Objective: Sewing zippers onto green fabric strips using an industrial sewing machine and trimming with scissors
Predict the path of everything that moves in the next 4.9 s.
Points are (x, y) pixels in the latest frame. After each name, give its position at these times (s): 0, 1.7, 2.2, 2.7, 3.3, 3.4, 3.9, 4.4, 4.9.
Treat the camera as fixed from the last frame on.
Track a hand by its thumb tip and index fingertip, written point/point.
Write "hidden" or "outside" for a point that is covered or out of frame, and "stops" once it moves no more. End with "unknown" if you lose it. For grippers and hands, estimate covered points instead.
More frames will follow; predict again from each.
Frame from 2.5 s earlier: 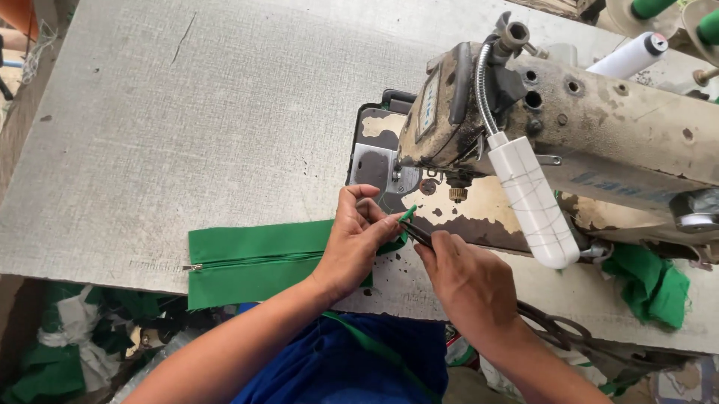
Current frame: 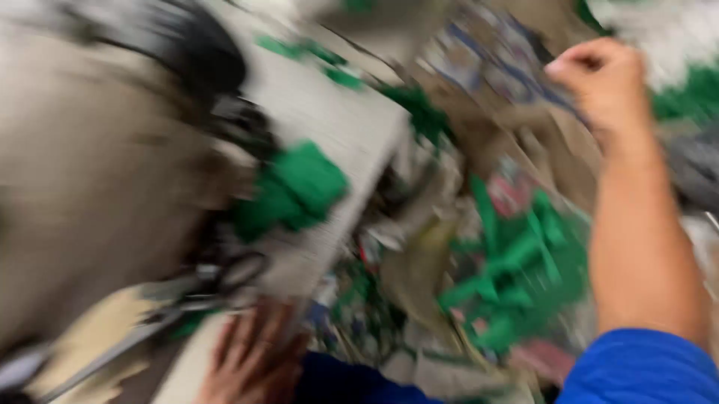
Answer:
left hand: (292, 370)/(308, 331) outside outside outside outside outside outside outside outside

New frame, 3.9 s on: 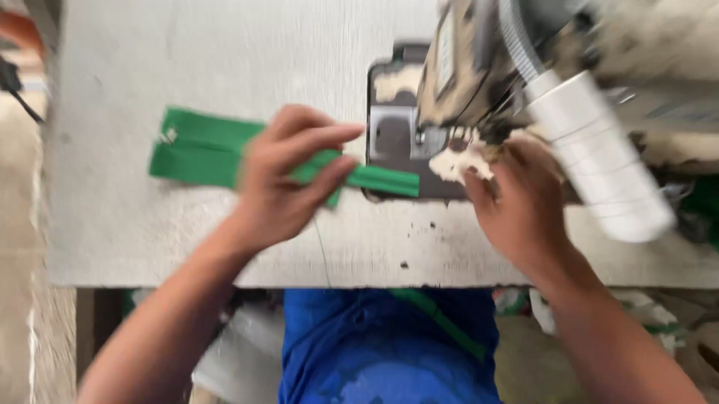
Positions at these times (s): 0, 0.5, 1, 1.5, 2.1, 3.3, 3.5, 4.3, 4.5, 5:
green zipper panel: (238, 155) (238, 155) (238, 155) (256, 182) (271, 206) (225, 169) (219, 177) (238, 164) (235, 165) (235, 169)
long green fabric strip: (433, 312) (458, 337) (447, 356) (318, 286) (154, 196) (270, 126) (270, 126) (190, 130) (182, 137) (204, 148)
large black scissors: (637, 192) (637, 192) (637, 192) (637, 192) (637, 192) (638, 195) (638, 189) (424, 257) (401, 235) (396, 224)
left hand: (355, 179)/(370, 154) (434, 343)/(460, 314) (429, 361)/(424, 355) unknown
right hand: (464, 197)/(464, 184) (480, 363)/(472, 347) (480, 368)/(482, 367) (277, 261)/(288, 188) (299, 274)/(298, 208) (645, 234)/(670, 200) (648, 238)/(656, 218) (421, 339)/(419, 313) (396, 307)/(403, 288) (385, 298)/(402, 291)

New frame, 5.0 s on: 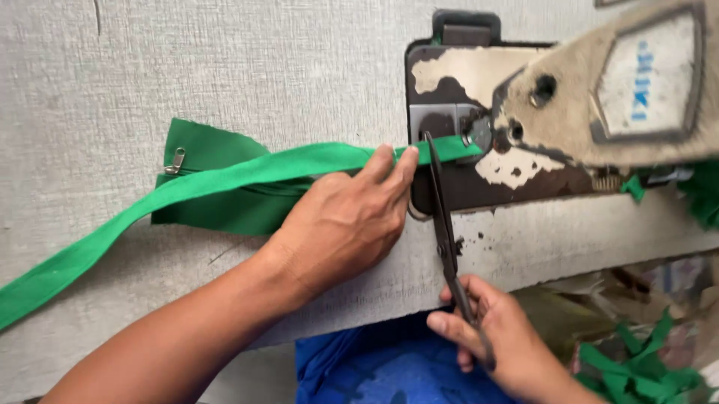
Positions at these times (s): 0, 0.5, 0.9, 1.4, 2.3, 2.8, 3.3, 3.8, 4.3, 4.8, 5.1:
green zipper panel: (230, 196) outside outside (256, 397) (305, 240) (317, 246) (312, 216) (301, 205) (302, 203) (299, 195) (291, 192)
long green fabric strip: (197, 185) (541, 304) stops
large black scissors: (447, 247) (619, 251) (634, 184) outside stops
left hand: (394, 213)/(407, 175) outside outside/(460, 319) (431, 315)/(442, 317) (437, 156)/(422, 162) (432, 141)/(410, 152) (464, 181)/(458, 177) (461, 179)/(456, 179) (468, 179)/(461, 179) (468, 175)/(463, 177) (468, 168)/(463, 168)
right hand: (432, 320)/(443, 306) (581, 296)/(598, 273) (612, 244)/(631, 203) (474, 277)/(474, 279) (502, 346)/(496, 316) (491, 213)/(488, 171) (480, 212)/(470, 170) (480, 194)/(477, 165) (478, 192)/(472, 166) (475, 188)/(474, 167) (477, 187)/(483, 177)

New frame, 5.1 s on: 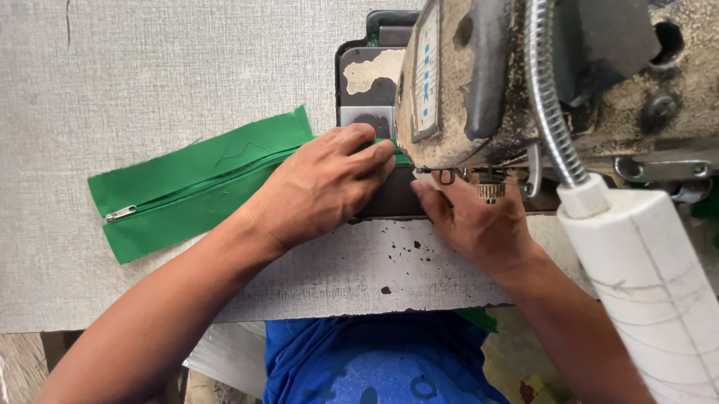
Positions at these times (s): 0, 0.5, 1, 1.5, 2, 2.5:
green zipper panel: (213, 182) (207, 171) (210, 180) (244, 167) (227, 160) (204, 139)
left hand: (382, 169)/(385, 170) (381, 166)/(386, 150) (389, 174)/(390, 156) (384, 170)/(380, 171) (383, 159)/(375, 161) (381, 136)/(383, 135)
right hand: (426, 193)/(436, 183) (622, 204)/(652, 180) (691, 212)/outside (702, 208)/outside (701, 203)/outside (640, 246)/(700, 226)

